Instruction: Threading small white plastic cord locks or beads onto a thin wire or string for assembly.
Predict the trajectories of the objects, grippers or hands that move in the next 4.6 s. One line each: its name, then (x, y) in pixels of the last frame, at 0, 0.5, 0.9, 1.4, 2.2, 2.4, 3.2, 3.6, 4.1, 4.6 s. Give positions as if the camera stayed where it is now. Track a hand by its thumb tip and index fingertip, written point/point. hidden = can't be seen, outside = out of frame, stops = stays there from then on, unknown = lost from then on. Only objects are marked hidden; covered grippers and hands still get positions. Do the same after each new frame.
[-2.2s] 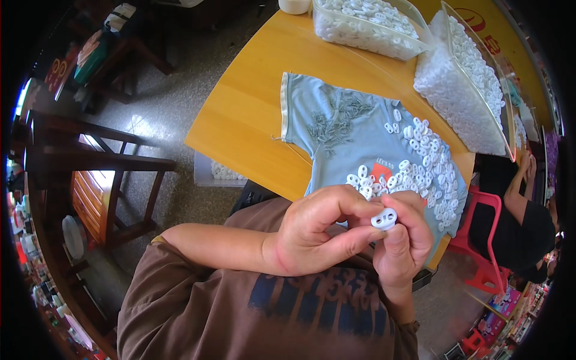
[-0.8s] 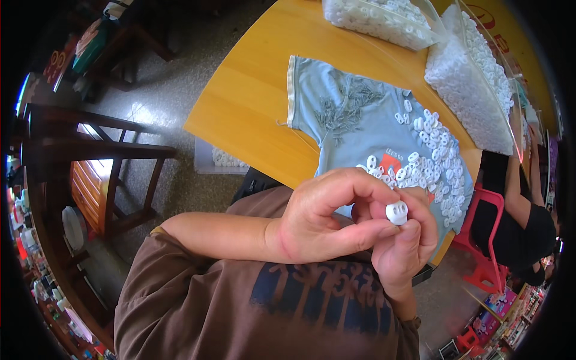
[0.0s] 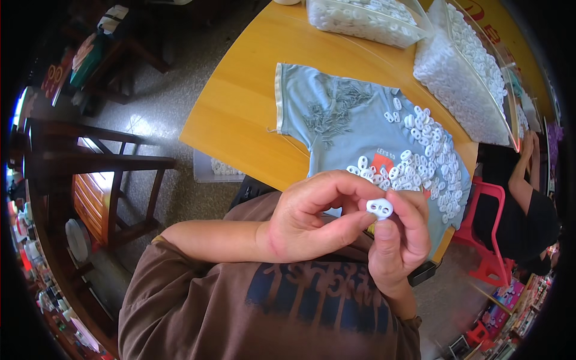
white two-hole cord lock: (380, 209) (179, 143) hidden hidden hidden hidden hidden hidden hidden hidden
left hand: (361, 221)/(375, 192) (178, 151)/(174, 140) (198, 157)/(196, 156) (162, 94)/(166, 86) (377, 187)/(383, 178) (380, 186)/(380, 181) (383, 186)/(387, 175) (396, 109)/(399, 97) (390, 93)/(394, 88) unknown
right hand: (378, 223)/(391, 194) (449, 205)/(450, 189) (429, 200)/(432, 191) (430, 175)/(434, 166) (422, 132)/(425, 118) (392, 106)/(394, 97) (373, 110)/(377, 105) (394, 111)/(401, 105) (408, 107)/(405, 103) (406, 102)/(403, 99)

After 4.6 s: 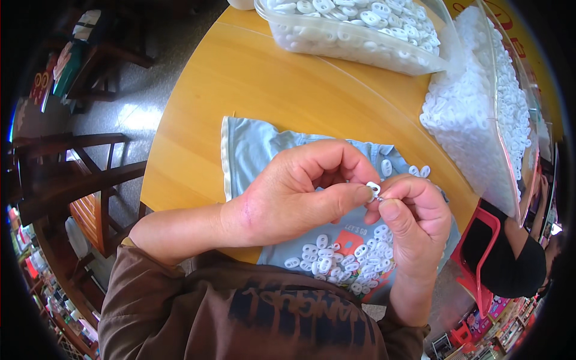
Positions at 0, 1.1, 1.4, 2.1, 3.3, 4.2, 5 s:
white cord lock plunger: hidden (372, 187) (374, 185) (376, 199) (362, 181) (350, 170) (366, 199)
small metal spring: (380, 199) (377, 192) (381, 191) (381, 204) hidden (361, 172) (377, 205)
white oval cord lock shell: hidden hidden hidden hidden hidden (396, 189) (412, 203)
right hand: (387, 205)/(386, 196) (384, 196)/(384, 190) (388, 203)/(388, 189) (383, 211)/(392, 210) (368, 191)/(367, 187) (407, 195)/(411, 179) (426, 202)/(418, 186)

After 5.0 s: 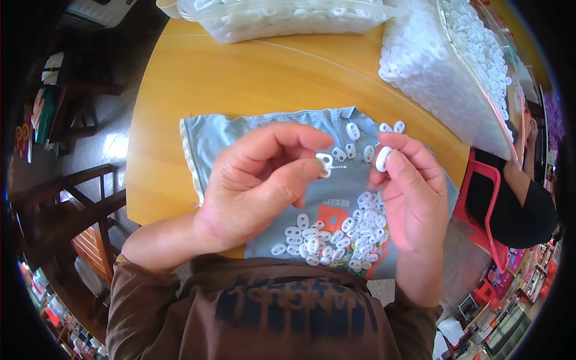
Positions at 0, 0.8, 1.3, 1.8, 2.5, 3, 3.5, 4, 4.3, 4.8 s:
white cord lock plunger: (324, 164) (321, 168) (320, 169) (318, 164) (325, 172) (327, 172) (329, 173) (335, 173) (340, 179) (344, 201)
white oval cord lock shell: (383, 159) (336, 173) (336, 178) (338, 175) (355, 172) (354, 171) (343, 171) (347, 171) (351, 174) (355, 197)
left hand: (310, 171)/(322, 143) (306, 176)/(315, 154) (305, 171)/(312, 153) (305, 168)/(315, 151) (314, 174)/(321, 155) (316, 174)/(323, 155) (320, 178)/(327, 159) (324, 189)/(341, 149) (323, 194)/(345, 147) (330, 219)/(349, 176)
right hand: (398, 156)/(386, 141) (355, 164)/(336, 147) (355, 168)/(329, 156) (351, 185)/(332, 158) (366, 172)/(350, 144) (354, 174)/(350, 145) (346, 174)/(345, 148) (342, 194)/(356, 156) (339, 198)/(358, 154) (350, 231)/(353, 171)

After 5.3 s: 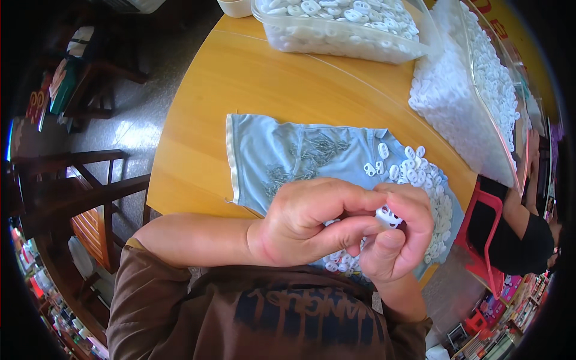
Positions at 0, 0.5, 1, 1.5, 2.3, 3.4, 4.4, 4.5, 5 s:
white cord lock plunger: (384, 219) (390, 213) (393, 223) (283, 254) (115, 193) hidden hidden hidden hidden
white oval cord lock shell: (390, 216) (394, 211) (396, 222) (285, 251) (115, 192) hidden hidden hidden hidden
pile of white cord lock parts: (344, 261) (344, 261) (344, 261) (344, 261) (344, 261) (357, 246) (379, 210) (382, 209) (350, 211)
left hand: (373, 230)/(382, 205) (376, 227)/(385, 201) (376, 229)/(390, 206) (261, 250)/(270, 235) (121, 193)/(115, 183) (330, 263)/(355, 258) (361, 228)/(383, 224) (360, 239)/(384, 236) (395, 259)/(396, 253)
right hand: (390, 247)/(392, 195) (389, 232)/(394, 195) (384, 230)/(403, 209) (343, 254)/(350, 238) (378, 249)/(382, 242) (404, 234)/(423, 214) (396, 267)/(403, 257) (390, 271)/(396, 266) (396, 270)/(402, 266)

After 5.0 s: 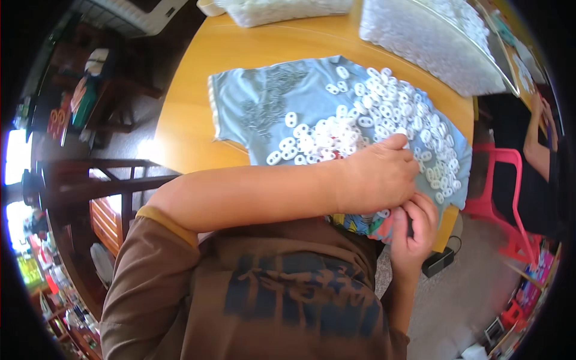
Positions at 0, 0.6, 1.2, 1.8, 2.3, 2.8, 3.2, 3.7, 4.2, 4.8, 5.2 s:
white cord lock plunger: hidden hidden hidden (374, 192) (362, 188) (308, 183) (309, 192) (311, 197) (324, 183) (304, 174) (310, 186)
small metal spring: hidden hidden hidden hidden hidden (300, 168) (314, 180) (321, 179) (328, 179) (332, 185) (332, 196)
left hand: (394, 193)/(393, 187) (399, 189)/(401, 182) (372, 189)/(373, 190) (257, 127)/(257, 120) (265, 106)/(264, 104) (290, 149)/(297, 153) (305, 169)/(308, 169) (308, 184)/(309, 177) (313, 200)/(312, 185) (300, 185)/(300, 173) (300, 194)/(305, 180)
right hand: (400, 210)/(405, 202) (426, 190)/(426, 179) (389, 197)/(390, 183) (384, 194)/(381, 179) (371, 189)/(367, 171) (323, 179)/(316, 163) (327, 184)/(316, 168) (329, 187)/(319, 173) (334, 189)/(334, 174) (336, 194)/(333, 183) (340, 201)/(332, 194)

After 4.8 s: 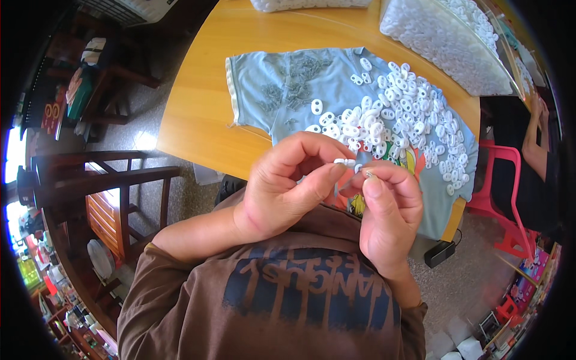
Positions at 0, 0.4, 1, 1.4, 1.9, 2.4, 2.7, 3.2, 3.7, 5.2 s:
white cord lock plunger: (344, 163) (349, 175) (351, 181) (352, 181) (352, 184) (353, 188) (347, 184) (348, 181) (331, 161) (345, 185)
small metal spring: (369, 175) (368, 185) (359, 189) (359, 187) (358, 187) (358, 191) (354, 190) (349, 176) (342, 163) (356, 187)
white oval cord lock shell: hidden hidden hidden hidden hidden hidden hidden hidden (375, 132) (370, 180)
left hand: (339, 174)/(340, 162) (337, 183)/(344, 169) (337, 188)/(354, 174) (338, 185)/(355, 170) (335, 189)/(352, 175) (336, 193)/(352, 182) (334, 188)/(349, 175) (337, 188)/(346, 178) (326, 160)/(333, 150) (336, 180)/(343, 172)
right hand: (373, 183)/(369, 172) (377, 191)/(368, 184) (366, 193)/(362, 190) (366, 192)/(363, 189) (360, 193)/(361, 189) (356, 197)/(360, 191) (355, 197)/(358, 186) (352, 190)/(357, 186) (390, 134)/(389, 120) (370, 195)/(373, 170)

